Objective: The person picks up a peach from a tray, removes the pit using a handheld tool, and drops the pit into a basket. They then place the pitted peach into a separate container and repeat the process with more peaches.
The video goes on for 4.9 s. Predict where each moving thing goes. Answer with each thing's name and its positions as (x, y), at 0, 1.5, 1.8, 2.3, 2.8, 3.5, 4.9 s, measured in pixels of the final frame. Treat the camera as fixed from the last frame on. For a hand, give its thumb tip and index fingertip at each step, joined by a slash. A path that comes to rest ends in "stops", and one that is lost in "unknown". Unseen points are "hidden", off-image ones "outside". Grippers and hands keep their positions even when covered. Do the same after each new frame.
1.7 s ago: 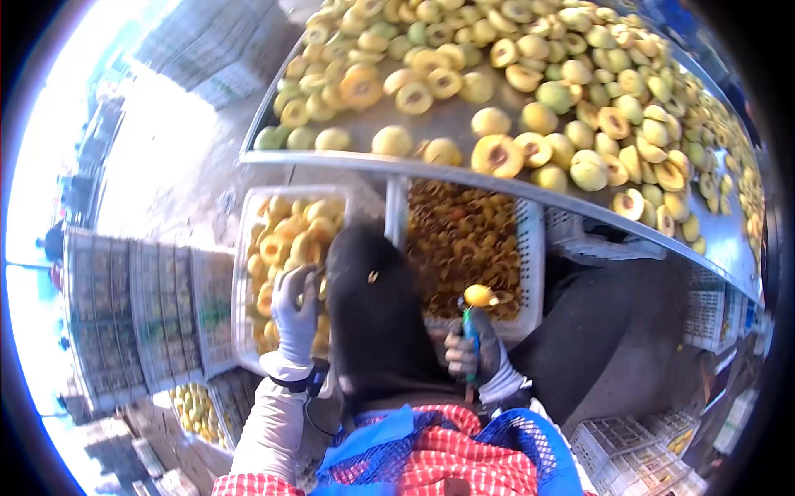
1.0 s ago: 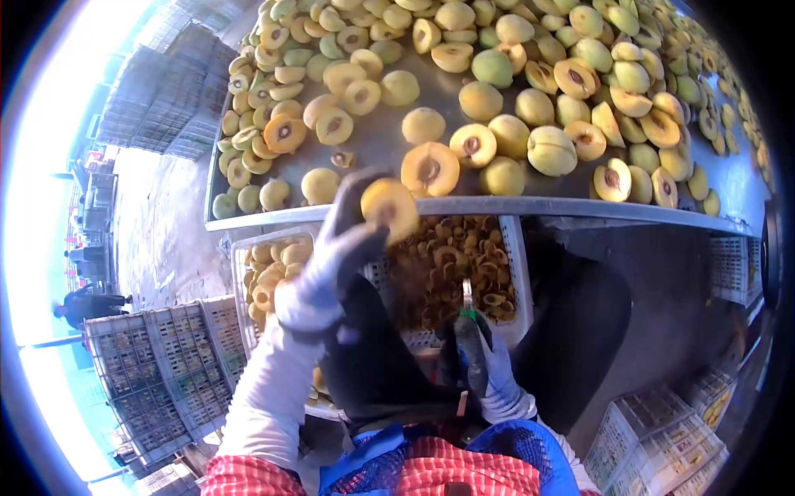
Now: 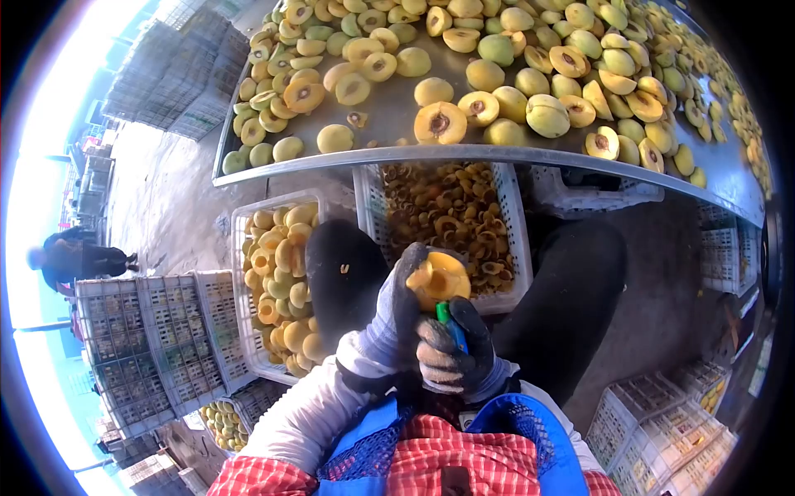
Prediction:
pitting tool with green and blue handle: (447, 317) (447, 265) (454, 280) (469, 289) (468, 293) (455, 310) (463, 261)
pale yellow peach half: hidden (438, 213) (441, 238) (475, 250) (482, 258) (321, 294) hidden
large orange peach half: (440, 124) (440, 124) (440, 124) (440, 124) (440, 124) (440, 124) (426, 233)
left hand: (425, 266)/(435, 257) (411, 219)/(424, 192) (431, 232)/(430, 211) (459, 240)/(461, 217) (478, 240)/(482, 231) (305, 286)/(316, 271) (435, 226)/(416, 210)
right hand: (456, 294)/(445, 340) (431, 274)/(437, 260) (440, 292)/(449, 271) (456, 305)/(460, 276) (447, 327)/(442, 310) (467, 289)/(450, 325) (448, 268)/(456, 256)

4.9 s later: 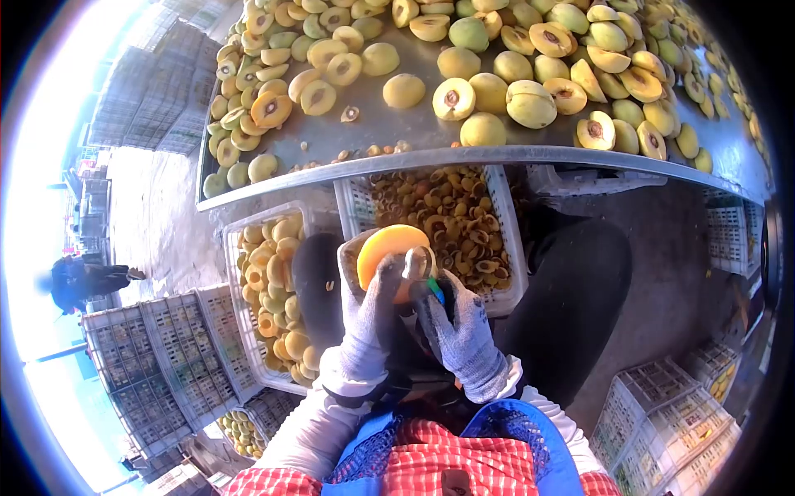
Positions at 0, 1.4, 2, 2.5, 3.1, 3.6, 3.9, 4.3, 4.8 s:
pitting tool with green and blue handle: (435, 288) hidden (427, 362) (426, 370) (436, 334) (373, 321) (418, 322) (454, 312) (432, 309)
large orange peach half: (394, 259) (425, 280) (421, 302) (420, 323) (261, 353) (348, 333) (387, 335) (418, 321) (403, 316)
left hand: (397, 258)/(380, 237) (424, 287)/(424, 250) (422, 312)/(421, 295) (401, 324)/(429, 314) (255, 351)/(253, 350) (346, 341)/(325, 305) (370, 341)/(358, 302) (362, 320)/(353, 282) (341, 319)/(344, 286)
right hand: (418, 298)/(428, 281) (441, 315)/(425, 347) (439, 354)/(429, 373) (442, 348)/(434, 393) (444, 311)/(425, 350) (352, 352)/(360, 320) (391, 349)/(399, 321) (423, 336)/(432, 313) (406, 330)/(415, 312)

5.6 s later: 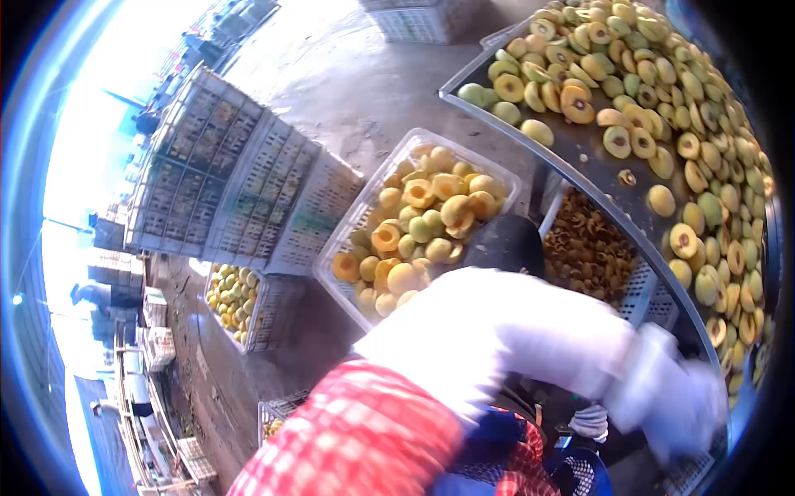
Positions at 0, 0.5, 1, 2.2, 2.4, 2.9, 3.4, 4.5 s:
pitting tool with green and blue handle: hidden hidden (627, 340) (639, 376) (634, 379) (628, 376) (616, 389) (657, 355)
yellow peach half: hidden hidden hidden (654, 349) (651, 353) (657, 359) (633, 361) hidden
yellow-green peach: (707, 285) (707, 285) (707, 285) (707, 285) (707, 285) (707, 285) (707, 285) (654, 221)
left hand: (648, 382)/(666, 358) (724, 321)/(737, 303) (712, 288)/(725, 277) (661, 342)/(655, 320) (652, 353)/(651, 324) (669, 358)/(666, 340) (639, 332)/(636, 343) (664, 248)/(666, 211)
right hand: (595, 339)/(586, 336) (607, 344)/(602, 336) (626, 346)/(620, 337) (636, 378)/(634, 377) (630, 381)/(629, 377) (618, 388)/(612, 376) (628, 382)/(604, 405) (663, 352)/(644, 353)

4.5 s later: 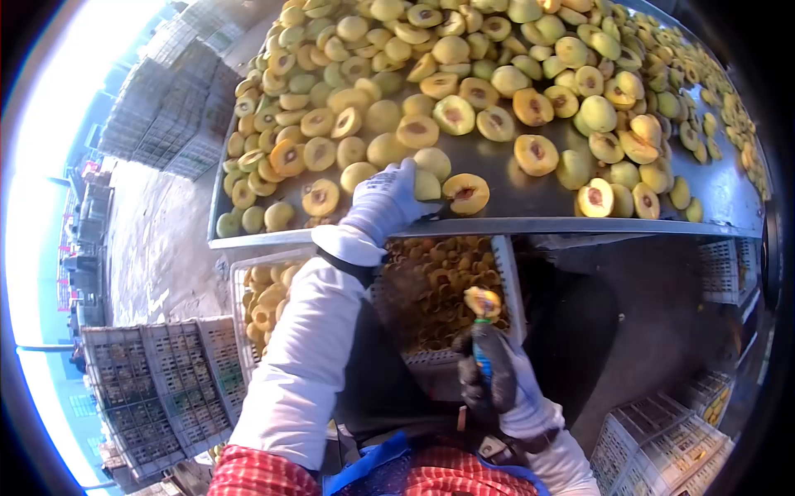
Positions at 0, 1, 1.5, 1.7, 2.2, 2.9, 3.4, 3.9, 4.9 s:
pitting tool with green and blue handle: (482, 337) (443, 280) (435, 316) (439, 334) (452, 378) (462, 332) (517, 297) (478, 361) (461, 390)
yellow-green peach: (420, 186) (411, 276) (408, 296) (418, 313) (440, 349) hidden hidden hidden hidden
orange-yellow peach half: (466, 193) (466, 193) (466, 193) (466, 193) (466, 193) (498, 189) (491, 278) (454, 339) (460, 373)
left hand: (436, 210)/(412, 173) (392, 260)/(416, 241) (381, 282)/(413, 253) (414, 301)/(426, 272) (415, 325)/(448, 315) (500, 204)/(485, 170) (480, 261)/(460, 236) (455, 326)/(447, 303) (461, 346)/(473, 331)
right hand: (485, 331)/(462, 347) (424, 296)/(430, 230) (423, 325)/(438, 320) (428, 342)/(441, 328) (470, 354)/(459, 397) (458, 339)/(445, 329) (495, 316)/(501, 284) (459, 361)/(475, 353) (461, 397)/(447, 405)

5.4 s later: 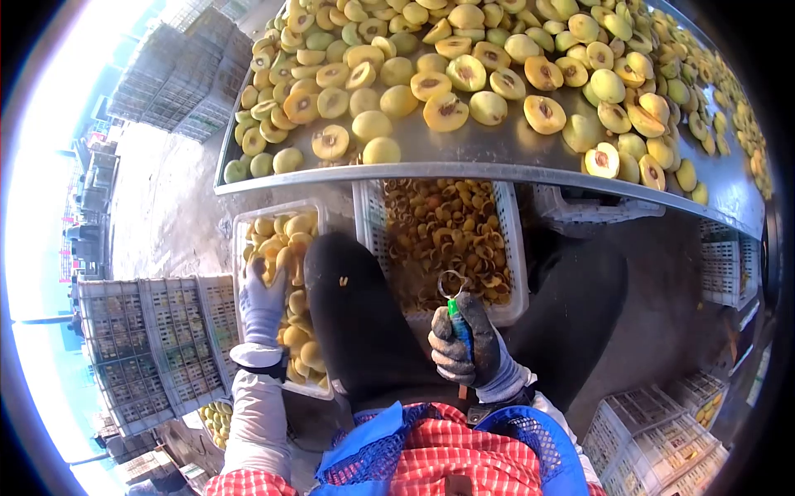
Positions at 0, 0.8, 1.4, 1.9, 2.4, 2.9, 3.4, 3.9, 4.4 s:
pitting tool with green and blue handle: (455, 310) (454, 262) (473, 295) (471, 317) (503, 295) (462, 329) (459, 351) (448, 324) (462, 283)
yellow-green peach half: (381, 153) (412, 201) (452, 270) (442, 295) (451, 299) (443, 298) (463, 301) hidden hidden
left hand: (282, 266)/(263, 256) (430, 152)/(396, 137) (443, 286)/(462, 227) (433, 287)/(446, 252) (416, 264)/(457, 274) (425, 290)/(442, 272) (455, 299)/(463, 288) (260, 290)/(248, 286) (397, 130)/(381, 108)
right hand: (467, 295)/(443, 330) (453, 280)/(438, 272) (462, 303)/(476, 290) (456, 326)/(465, 311) (471, 308)/(480, 288) (447, 338)/(457, 325) (470, 328)/(450, 371) (459, 307)/(437, 339) (474, 275)/(448, 300)

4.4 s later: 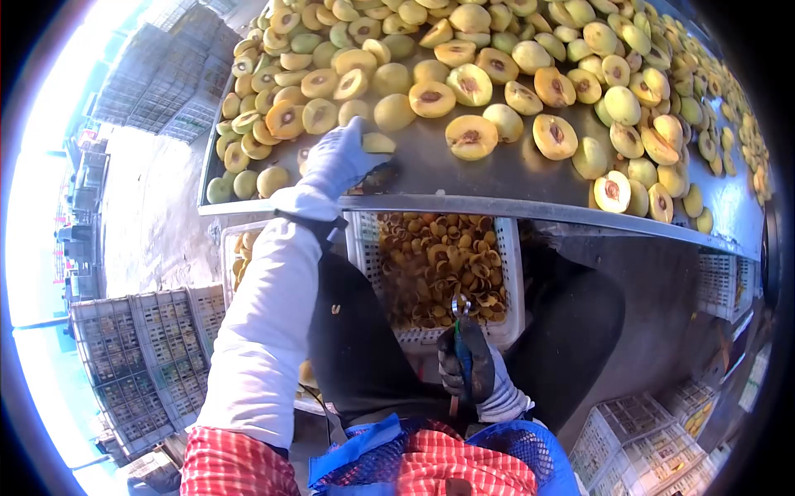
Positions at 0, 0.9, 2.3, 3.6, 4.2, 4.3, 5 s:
pitting tool with green and blue handle: (460, 327) (451, 347) (431, 376) (444, 310) (441, 338) (433, 362) (436, 362)
yellow-green peach half: (376, 145) (431, 320) (422, 332) hidden hidden hidden hidden
pale yellow peach half: (317, 165) (317, 165) (317, 165) (384, 243) (422, 325) (425, 329) hidden
left hand: (391, 155)/(373, 127) (430, 324)/(421, 286) (422, 328)/(428, 309) (391, 232)/(380, 211) (422, 308)/(430, 286) (426, 315)/(433, 293) (250, 325)/(240, 319)
right hand: (472, 319)/(445, 345) (437, 373)/(447, 349) (443, 355)/(426, 395) (440, 319)/(433, 313) (420, 361)/(425, 346) (424, 367)/(423, 365) (448, 342)/(426, 376)

